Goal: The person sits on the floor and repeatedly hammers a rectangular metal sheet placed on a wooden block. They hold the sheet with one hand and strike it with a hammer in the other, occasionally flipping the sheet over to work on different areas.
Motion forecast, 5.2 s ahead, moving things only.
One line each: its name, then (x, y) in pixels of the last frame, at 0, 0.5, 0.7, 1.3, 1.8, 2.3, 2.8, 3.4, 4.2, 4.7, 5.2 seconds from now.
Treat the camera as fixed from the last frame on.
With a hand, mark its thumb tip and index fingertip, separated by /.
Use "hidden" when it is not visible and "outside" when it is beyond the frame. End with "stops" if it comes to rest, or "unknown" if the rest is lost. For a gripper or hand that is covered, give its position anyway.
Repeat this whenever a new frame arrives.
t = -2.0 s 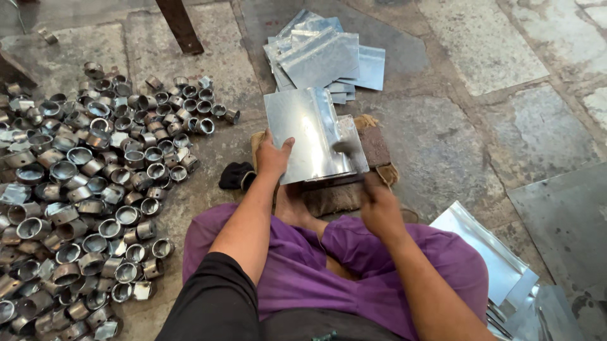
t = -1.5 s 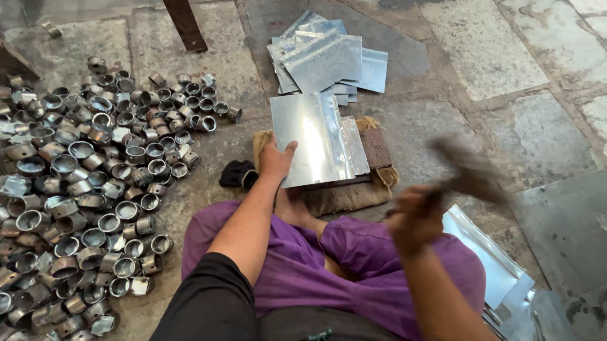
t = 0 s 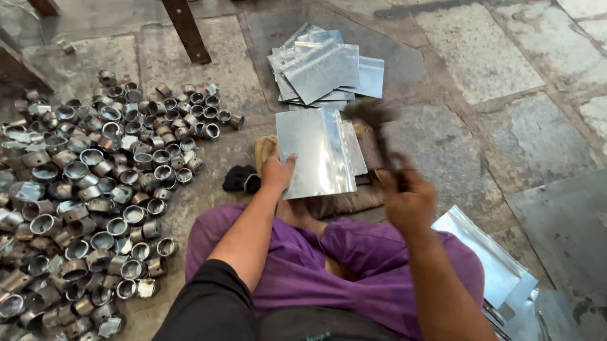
rectangular shiny metal sheet: (315, 152) (317, 159) (317, 162) (317, 165) (317, 167) (318, 166) (318, 172) (320, 175) (320, 175) (319, 176) (321, 180)
ball-peen hammer: (382, 145) (356, 176) (422, 135) (408, 140) (362, 160) (362, 164) (521, 196) (530, 208) (356, 167) (448, 154) (509, 118)
right hand: (386, 178)/(397, 159) (368, 192)/(372, 184) (417, 173)/(422, 161) (408, 179)/(416, 163) (372, 185)/(377, 172) (376, 189)/(381, 176) (455, 200)/(462, 177) (452, 199)/(472, 182) (372, 183)/(378, 172) (411, 175)/(415, 169) (440, 159)/(457, 142)

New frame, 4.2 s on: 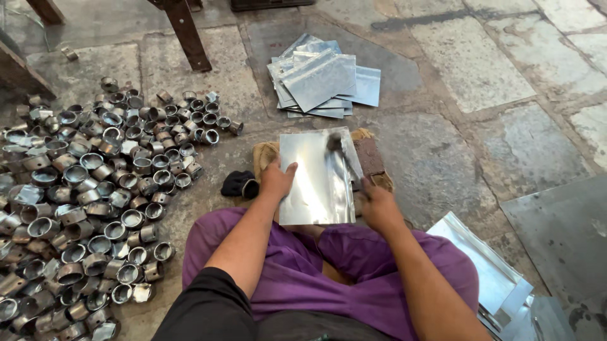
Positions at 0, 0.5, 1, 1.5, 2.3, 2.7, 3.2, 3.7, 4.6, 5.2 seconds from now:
rectangular shiny metal sheet: (316, 177) (314, 177) (317, 182) (316, 183) (309, 178) (302, 159) (310, 153) (286, 154) stops
ball-peen hammer: (350, 168) (438, 155) (494, 120) (411, 113) (369, 156) (378, 177) (377, 183) (379, 179) (363, 178) (380, 176)
left hand: (296, 164)/(279, 155) (295, 165)/(280, 152) (296, 166)/(280, 154) (294, 166)/(278, 155) (285, 161)/(282, 167) (275, 151)/(282, 158) (270, 143)/(278, 147) (268, 147)/(265, 151) (268, 146)/(258, 143) (268, 144)/(260, 142)
right hand: (366, 184)/(372, 173) (403, 175)/(407, 169) (430, 159)/(447, 143) (393, 159)/(406, 142) (370, 181)/(375, 175) (373, 189)/(372, 195) (371, 183)/(368, 185) (373, 185)/(375, 186) (369, 200)/(376, 183) (375, 203)/(380, 191)

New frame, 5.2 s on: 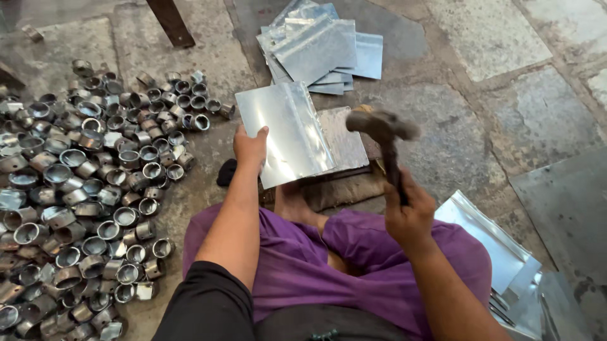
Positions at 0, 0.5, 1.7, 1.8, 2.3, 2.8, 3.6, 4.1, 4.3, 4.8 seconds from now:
rectangular shiny metal sheet: (284, 134) (286, 135) (316, 152) (318, 152) (296, 118) (311, 147) (283, 127) (285, 127) (282, 102) (286, 115)
ball-peen hammer: (390, 158) (343, 182) (392, 178) (391, 177) (391, 176) (388, 173) (426, 152) (383, 168) (379, 167) (386, 171)
left hand: (265, 127)/(256, 125) (268, 128)/(258, 128) (289, 149)/(279, 151) (297, 152)/(286, 152) (275, 129)/(273, 128) (269, 140)/(273, 125) (269, 131)/(258, 131) (265, 127)/(258, 127) (261, 119)/(260, 118) (258, 122)/(257, 124)
right hand: (385, 188)/(390, 175) (354, 198)/(357, 187) (386, 180)/(387, 183) (386, 178)/(385, 181) (386, 176)/(383, 180) (385, 173)/(383, 179) (410, 178)/(414, 167) (380, 178)/(387, 165) (379, 184)/(385, 171) (380, 177)/(384, 172)

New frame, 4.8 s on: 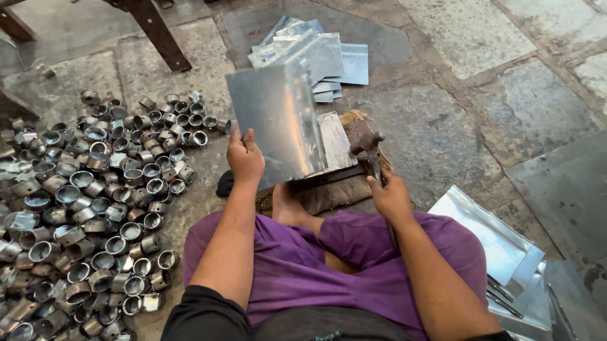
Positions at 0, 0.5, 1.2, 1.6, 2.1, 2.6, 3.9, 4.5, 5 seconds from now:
rectangular shiny metal sheet: (276, 123) (278, 135) (279, 136) (281, 138) (283, 138) (281, 134) (285, 141) stops
ball-peen hammer: (376, 170) (456, 201) (364, 178) (414, 165) (405, 141) (366, 156) (399, 135) (388, 130) (364, 149)
left hand: (250, 132)/(249, 134) (260, 136)/(253, 131) (260, 136)/(254, 139) (263, 137)/(254, 140) (265, 139)/(256, 142) (265, 137)/(254, 139) (268, 139)/(258, 142) stops
right hand: (370, 177)/(374, 172) (421, 204)/(435, 191) (369, 189)/(374, 175) (399, 183)/(400, 162) (398, 171)/(400, 155) (367, 178)/(374, 168) (396, 169)/(403, 148) (388, 162)/(396, 145) (364, 172)/(370, 163)

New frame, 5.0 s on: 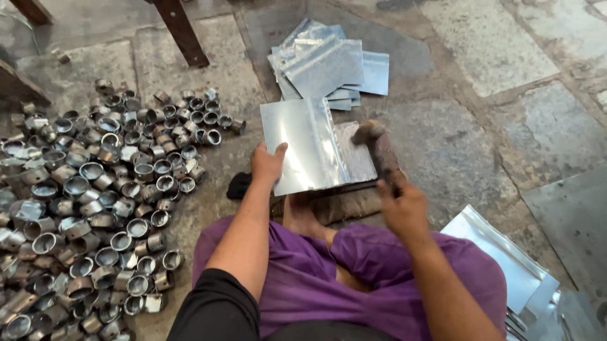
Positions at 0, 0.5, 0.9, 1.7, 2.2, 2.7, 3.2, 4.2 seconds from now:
rectangular shiny metal sheet: (303, 145) (304, 145) (305, 147) (306, 148) (310, 151) (310, 150) (308, 151) (312, 154)
ball-peen hammer: (381, 159) (361, 177) (542, 188) (413, 185) (556, 219) (529, 135) (403, 137) (470, 186)
left hand: (285, 143)/(273, 143) (285, 144)/(275, 143) (286, 146)/(277, 144) (287, 147)/(276, 146) (293, 148)/(267, 135) (291, 150)/(273, 136) (289, 151)/(272, 137) (294, 153)/(270, 139)
right hand: (380, 182)/(386, 173) (376, 190)/(378, 177) (510, 204)/(529, 169) (390, 185)/(396, 175) (541, 227)/(567, 197) (490, 171)/(503, 146) (402, 166)/(412, 150) (436, 189)/(440, 172)

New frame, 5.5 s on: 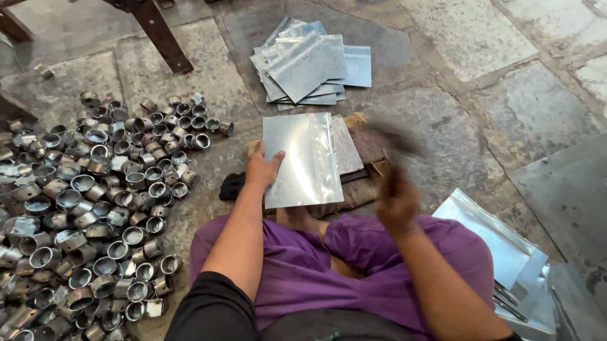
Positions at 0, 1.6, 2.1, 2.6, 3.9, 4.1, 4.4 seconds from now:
ball-peen hammer: (395, 166) (424, 108) (383, 122) (352, 156) (362, 147) (414, 91) (373, 146)
right hand: (382, 176)/(391, 160) (414, 153)/(424, 126) (388, 153)/(391, 142) (364, 169)/(370, 156) (366, 161)/(370, 153) (409, 131)/(413, 114) (379, 153)/(380, 150)

